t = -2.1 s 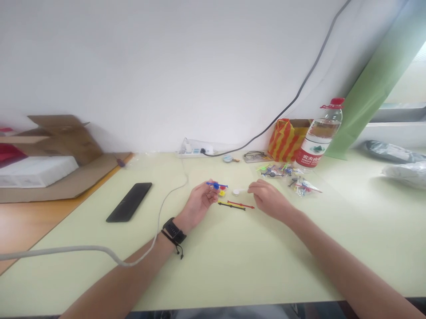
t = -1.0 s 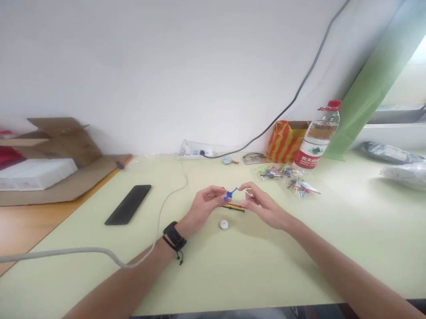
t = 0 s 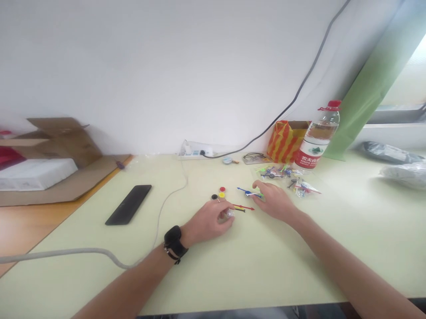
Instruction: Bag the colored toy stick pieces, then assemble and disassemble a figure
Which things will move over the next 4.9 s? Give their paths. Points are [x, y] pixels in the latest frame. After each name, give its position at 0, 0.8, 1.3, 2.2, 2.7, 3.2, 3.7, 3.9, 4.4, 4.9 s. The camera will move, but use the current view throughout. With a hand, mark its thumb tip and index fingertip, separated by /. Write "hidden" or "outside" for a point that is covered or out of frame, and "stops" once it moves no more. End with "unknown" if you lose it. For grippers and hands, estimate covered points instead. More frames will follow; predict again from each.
blue toy stick with blue disc: [248, 192] [252, 190] [257, 187] stops
white toy disc: [229, 214] [228, 200] [230, 202] [233, 204] [233, 207] [234, 204] [235, 202] stops
white toy stick: [256, 195] [255, 187] [235, 197] [234, 204] [233, 207] [233, 207] [238, 211] [235, 208] stops
left hand: [233, 219]/[237, 215] [235, 208]/[232, 199] [236, 209]/[235, 200] [233, 211]/[239, 204] [232, 209]/[238, 206] [234, 209]/[235, 206] [235, 206]/[234, 200] stops
right hand: [254, 196]/[254, 191] [255, 190]/[254, 192] [246, 199]/[245, 206] [241, 208]/[236, 204] [239, 207]/[238, 197] [240, 203]/[240, 195] [245, 196]/[242, 189] [246, 199]/[241, 184] [241, 201]/[247, 204] [240, 205]/[237, 195]

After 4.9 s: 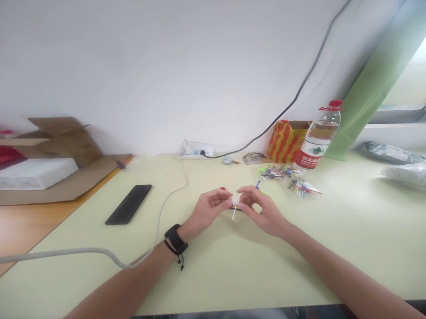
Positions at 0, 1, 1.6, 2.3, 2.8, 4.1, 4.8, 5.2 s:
white toy disc: [236, 200] [232, 198] [224, 189] [223, 189] [225, 191] [232, 205] [231, 201] [234, 205]
white toy stick: [234, 209] [232, 200] [225, 190] [225, 190] [226, 190] [232, 209] [231, 203] [234, 206]
left hand: [233, 203]/[234, 198] [231, 200]/[232, 194] [222, 190]/[224, 187] [221, 191]/[221, 186] [224, 190]/[227, 194] [233, 201]/[235, 207] [232, 198]/[231, 206] [235, 203]/[236, 205]
right hand: [240, 205]/[237, 195] [244, 200]/[246, 202] [246, 236]/[257, 227] [246, 222]/[247, 225] [243, 214]/[240, 215] [239, 216]/[236, 212] [240, 209]/[254, 216] [239, 210]/[240, 211]

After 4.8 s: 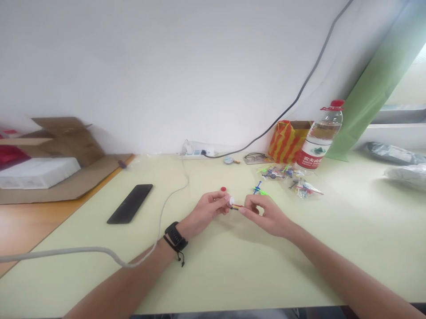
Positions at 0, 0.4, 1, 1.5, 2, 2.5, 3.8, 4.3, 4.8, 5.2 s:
white toy disc: [232, 201] [235, 205] [239, 195] [242, 191] stops
white toy stick: [232, 203] [234, 206] [239, 195] [239, 189] [236, 190] stops
yellow toy disc: hidden hidden hidden [222, 195] [224, 196] [224, 195] [231, 204] stops
yellow toy stick: [232, 206] [232, 206] [232, 206] [232, 206] [232, 206] [230, 204] [248, 194] [226, 207] [231, 204] [230, 206]
black toy stick: [235, 209] [235, 209] [235, 209] [235, 209] [235, 209] [229, 207] [236, 200] stops
left hand: [232, 198]/[232, 206] [235, 203]/[236, 205] [231, 198]/[233, 199] [223, 201]/[224, 191] [223, 202]/[228, 196] [223, 199]/[225, 195] [237, 210]/[236, 204] [239, 210]/[240, 201] [236, 208]/[238, 202] [236, 210]/[238, 205]
right hand: [240, 209]/[254, 216] [239, 211]/[241, 211] [246, 199]/[245, 201] [247, 196]/[246, 194] [243, 208]/[241, 212] [240, 208]/[231, 208] [248, 193]/[250, 195] [239, 205]/[233, 202] [240, 204]/[238, 202] [241, 202]/[240, 200]

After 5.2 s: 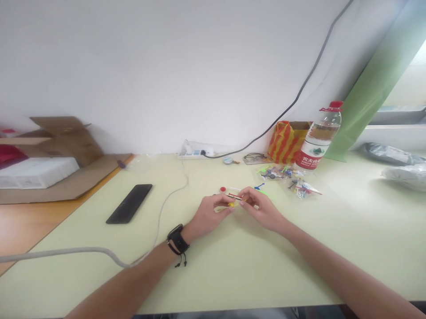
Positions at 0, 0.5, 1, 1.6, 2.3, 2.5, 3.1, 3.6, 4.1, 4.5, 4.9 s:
yellow toy stick: [232, 206] [232, 213] [232, 203] [232, 204] [235, 210] [234, 205] [234, 205] [231, 197] [234, 203] [231, 198] [234, 202]
left hand: [236, 210]/[238, 206] [238, 210]/[241, 205] [232, 199]/[231, 202] [231, 199]/[232, 197] [233, 202]/[235, 198] [232, 202]/[234, 197] [234, 204]/[235, 199] [231, 200]/[230, 194] [232, 203]/[233, 198] stops
right hand: [241, 202]/[240, 200] [242, 199]/[240, 195] [245, 205]/[237, 195] [240, 207]/[234, 196] [245, 206]/[243, 184] [244, 204]/[261, 218] [239, 209]/[239, 209] [241, 205]/[240, 213] [239, 209]/[239, 207] [241, 208]/[244, 218] [240, 204]/[239, 197]

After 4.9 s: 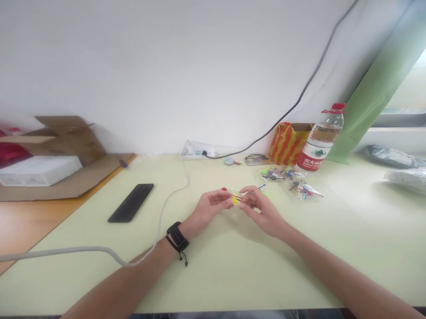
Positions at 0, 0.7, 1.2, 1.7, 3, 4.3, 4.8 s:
yellow toy disc: [235, 201] [235, 203] [236, 202] [237, 205] [262, 199] [265, 197] [265, 197]
yellow toy stick: [235, 202] [235, 209] [236, 203] [235, 201] [261, 198] [267, 197] [267, 197]
red toy disc: [224, 189] [224, 189] [224, 189] [224, 189] hidden [227, 199] [224, 195]
black toy stick: [238, 199] [238, 199] [238, 199] [238, 199] [238, 199] [239, 203] [243, 192]
left hand: [233, 202]/[234, 197] [234, 202]/[235, 200] [234, 202]/[235, 199] [237, 208]/[240, 205] [222, 202]/[228, 198] [228, 202]/[232, 200] [228, 198]/[230, 195]
right hand: [241, 204]/[240, 197] [245, 211]/[242, 187] [241, 206]/[245, 208] [240, 211]/[244, 215] [267, 207]/[273, 214] [251, 203]/[250, 207] [254, 198]/[249, 199]

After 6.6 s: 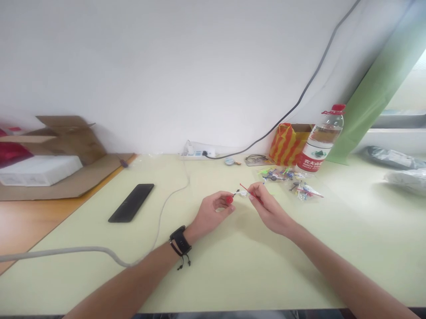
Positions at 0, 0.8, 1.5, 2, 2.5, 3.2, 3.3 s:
red toy stick: [248, 191] [235, 203] [235, 205] [230, 207] [235, 207] stops
left hand: [237, 208]/[236, 198] [241, 211]/[240, 199] [240, 210]/[243, 204] [238, 208]/[238, 205] [236, 205]/[238, 208] [234, 201]/[233, 197] [235, 201]/[234, 197]
right hand: [251, 196]/[250, 197] [244, 203]/[239, 201] [244, 207]/[240, 203] [244, 208]/[239, 203] [244, 204]/[239, 202] [247, 201]/[260, 226] [244, 202]/[254, 217]

